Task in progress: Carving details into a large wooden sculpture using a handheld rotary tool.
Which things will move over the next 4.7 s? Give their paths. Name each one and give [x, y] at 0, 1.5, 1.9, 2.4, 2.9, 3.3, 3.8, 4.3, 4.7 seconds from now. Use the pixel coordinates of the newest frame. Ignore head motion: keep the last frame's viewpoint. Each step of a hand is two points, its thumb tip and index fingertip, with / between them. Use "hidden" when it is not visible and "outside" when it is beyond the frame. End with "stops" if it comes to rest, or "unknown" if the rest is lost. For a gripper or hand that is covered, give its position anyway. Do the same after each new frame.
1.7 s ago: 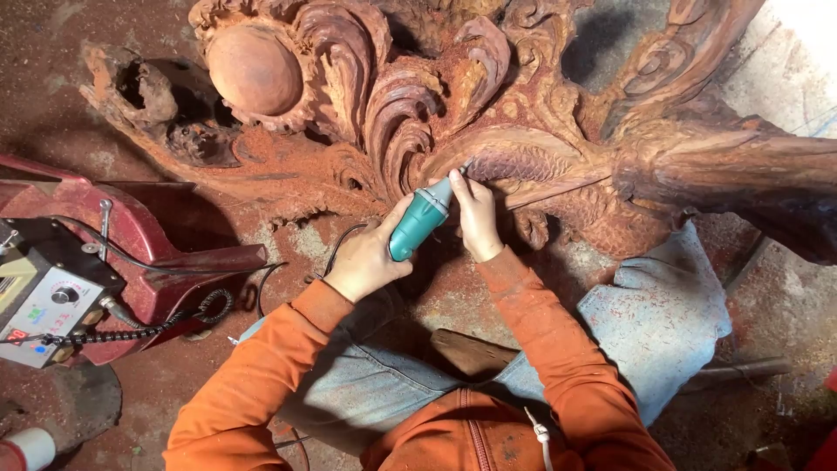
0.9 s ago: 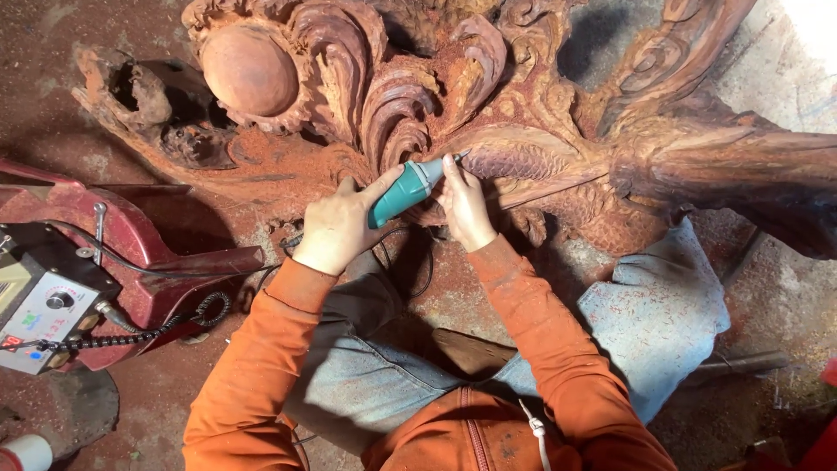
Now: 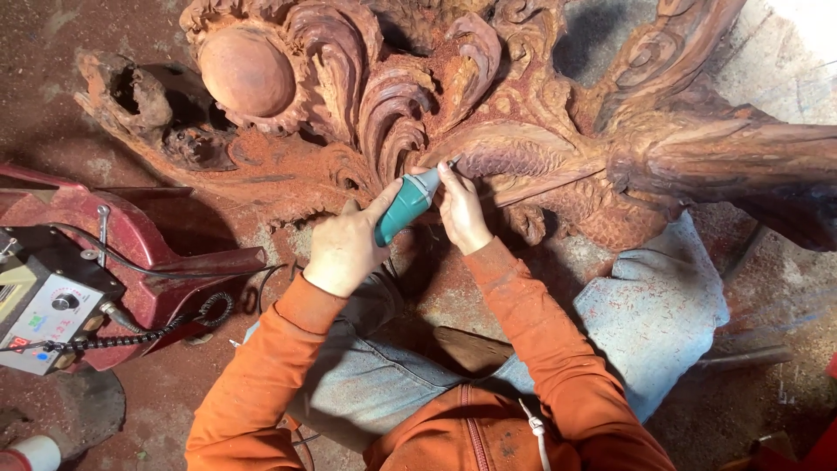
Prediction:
teal and grey rotary carving tool: [407, 205] [425, 227] [409, 215] [405, 206] [407, 212] [418, 221] [423, 228] [426, 230] [430, 230]
left hand: [379, 248]/[394, 180] [411, 276]/[404, 208] [384, 257]/[392, 188] [377, 251]/[391, 179] [380, 258]/[391, 184] [395, 267]/[400, 193] [404, 277]/[403, 202] [410, 278]/[408, 203] [415, 280]/[412, 203]
right hand: [440, 160]/[427, 161] [442, 177]/[432, 195] [437, 170]/[421, 174] [439, 164]/[423, 164] [439, 167]/[423, 170] [442, 173]/[428, 176] [446, 181]/[427, 180] [450, 184]/[430, 180] [450, 184]/[434, 180]

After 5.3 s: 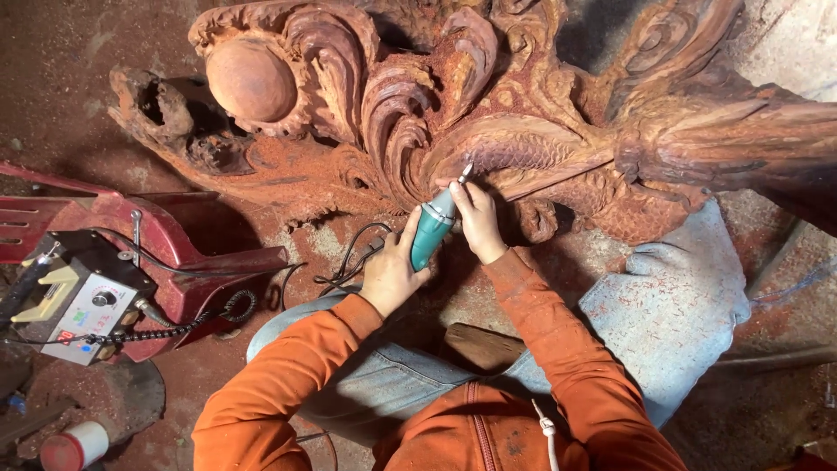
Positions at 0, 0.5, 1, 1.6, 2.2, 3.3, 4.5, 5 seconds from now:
teal and grey rotary carving tool: [434, 224] [431, 225] [420, 214] [414, 206] [415, 205] [421, 211] [437, 224] [439, 230]
left hand: [424, 271]/[413, 208] [425, 271]/[410, 207] [404, 261]/[408, 191] [397, 253]/[404, 183] [397, 253]/[402, 183] [401, 259]/[408, 190] [431, 269]/[420, 206] [438, 273]/[420, 212]
right hand: [446, 182]/[438, 192] [445, 178]/[434, 184] [443, 170]/[433, 187] [436, 154]/[425, 170] [434, 156]/[423, 167] [451, 165]/[441, 181] [458, 177]/[444, 176] [454, 182]/[441, 182]

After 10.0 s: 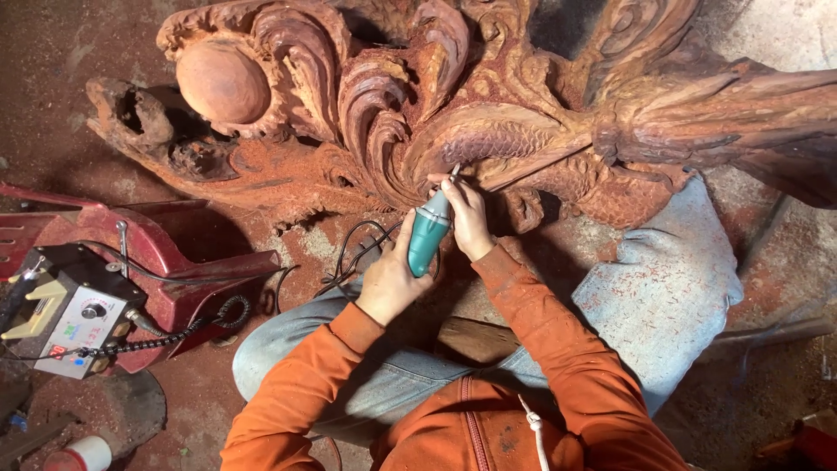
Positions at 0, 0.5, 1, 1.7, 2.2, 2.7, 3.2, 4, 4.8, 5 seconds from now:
left hand: [425, 274]/[408, 209] [413, 264]/[406, 201] [412, 263]/[405, 200] [411, 264]/[404, 202] [423, 270]/[410, 207] [431, 271]/[412, 209] [431, 269]/[408, 208] [441, 277]/[411, 216] stops

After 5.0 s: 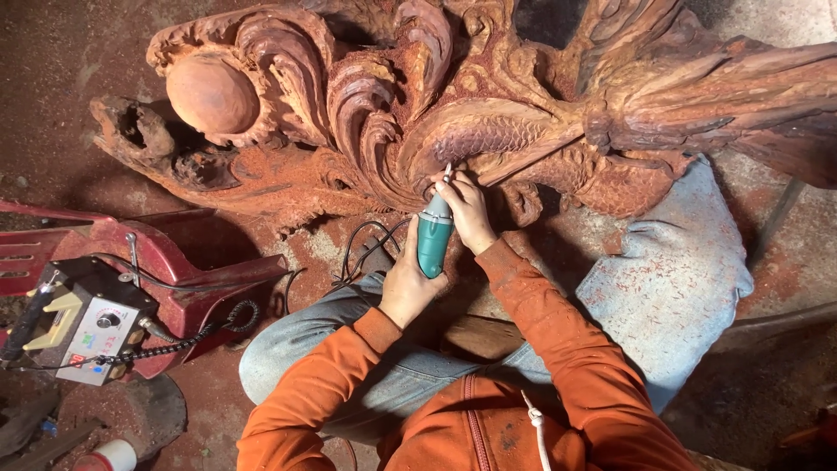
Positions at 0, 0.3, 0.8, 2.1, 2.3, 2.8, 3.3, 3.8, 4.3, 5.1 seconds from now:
teal and grey rotary carving tool: [434, 232] [435, 230] [435, 230] [411, 223] [416, 214] [420, 202] [417, 187] [420, 188] [423, 187] [428, 190]
left hand: [443, 277]/[413, 217] [442, 275]/[414, 214] [439, 276]/[413, 214] [413, 269]/[394, 200] [420, 261]/[401, 191] [415, 251]/[400, 182] [405, 239]/[399, 169] [405, 241]/[398, 169] [406, 243]/[396, 171] [412, 243]/[401, 169]
right hand: [439, 182]/[431, 181] [442, 182]/[434, 180] [442, 182]/[436, 182] [419, 174]/[419, 182] [426, 163]/[423, 172] [440, 155]/[445, 176] [449, 139]/[450, 167] [444, 135]/[446, 154] [443, 137]/[442, 143] [458, 137]/[445, 144]

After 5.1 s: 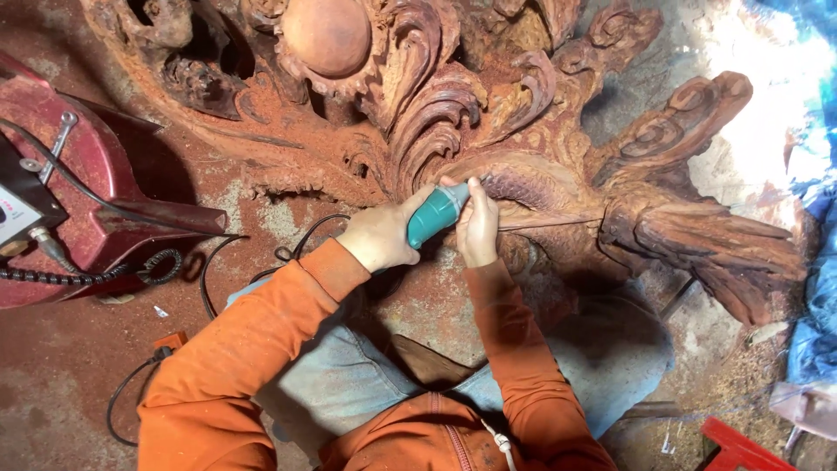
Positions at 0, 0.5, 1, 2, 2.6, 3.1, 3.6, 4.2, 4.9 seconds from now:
left hand: [414, 257]/[426, 185] [412, 258]/[427, 188] [412, 254]/[427, 186] [405, 239]/[427, 171] [425, 246]/[432, 174] [429, 246]/[430, 177] [429, 249]/[430, 181] [433, 249]/[434, 181] [412, 246]/[430, 178]
right hand: [476, 179]/[458, 179] [474, 174]/[463, 192] [475, 175]/[471, 201] [473, 169]/[465, 175] stops

